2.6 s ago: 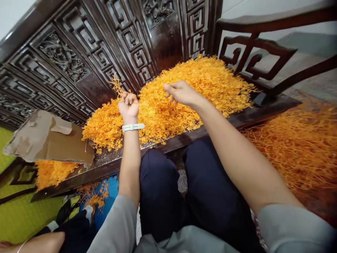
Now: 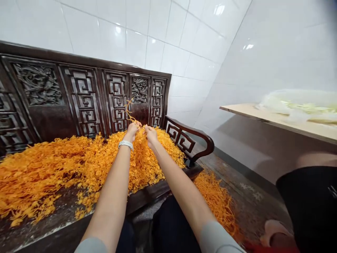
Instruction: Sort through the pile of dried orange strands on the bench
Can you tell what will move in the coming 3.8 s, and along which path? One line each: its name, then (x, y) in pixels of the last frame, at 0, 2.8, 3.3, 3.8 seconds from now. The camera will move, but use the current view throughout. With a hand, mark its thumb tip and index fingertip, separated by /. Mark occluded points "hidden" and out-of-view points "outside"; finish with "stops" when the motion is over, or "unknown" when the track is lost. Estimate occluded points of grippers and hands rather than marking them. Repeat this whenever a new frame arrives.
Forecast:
long branching orange strand: (132, 118) (108, 139) (115, 132) (122, 125)
left hand: (140, 124)/(139, 125) (116, 126)/(120, 129) unknown
right hand: (143, 124)/(143, 130) (126, 172)/(136, 173) (147, 128)/(143, 130) (142, 131)/(143, 131)

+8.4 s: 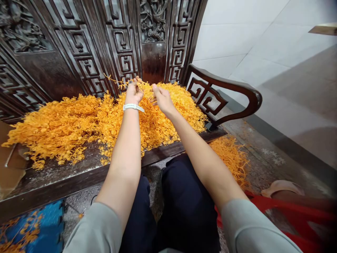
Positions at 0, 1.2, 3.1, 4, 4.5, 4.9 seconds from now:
long branching orange strand: (130, 83) (128, 79) hidden (121, 81) (131, 73) (126, 84)
left hand: (136, 79)/(137, 75) (124, 67)/(132, 75) unknown
right hand: (150, 85)/(149, 93) (153, 87)/(156, 91) (148, 76)/(152, 71) (145, 141)/(140, 138) (154, 82)/(159, 84) (138, 96)/(141, 103)

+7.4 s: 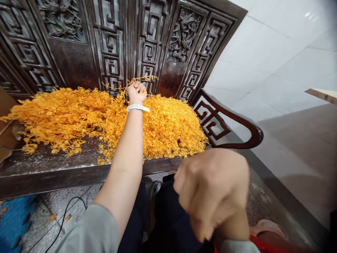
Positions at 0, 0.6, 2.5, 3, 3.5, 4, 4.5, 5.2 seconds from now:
long branching orange strand: (134, 82) (149, 85) (224, 85) hidden hidden hidden hidden hidden
left hand: (136, 81)/(136, 79) (163, 91)/(164, 93) (169, 93)/(173, 78) unknown
right hand: (220, 219)/(211, 216) (171, 108)/(175, 110) (291, 120)/(270, 123) unknown

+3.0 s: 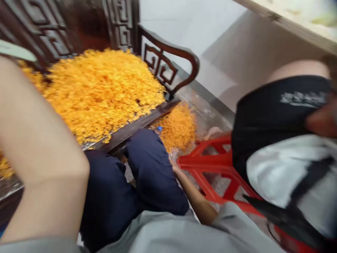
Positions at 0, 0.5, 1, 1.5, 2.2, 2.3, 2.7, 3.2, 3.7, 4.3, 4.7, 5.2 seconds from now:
leafy orange sprig: hidden hidden hidden hidden hidden (6, 112) (53, 103) (154, 24) (131, 35) (58, 80) (77, 99) (58, 110)

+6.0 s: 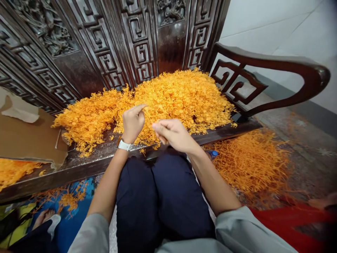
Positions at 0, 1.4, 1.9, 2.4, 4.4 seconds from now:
leafy orange sprig: (147, 118) (145, 131) (141, 136) (148, 123) hidden
left hand: (143, 112)/(151, 108) (155, 117)/(153, 121) (140, 105)/(149, 114) (147, 107)/(147, 118) unknown
right hand: (150, 123)/(160, 136) (177, 159)/(177, 160) (166, 100)/(166, 85) (157, 112)/(155, 118) (199, 117)/(191, 121)

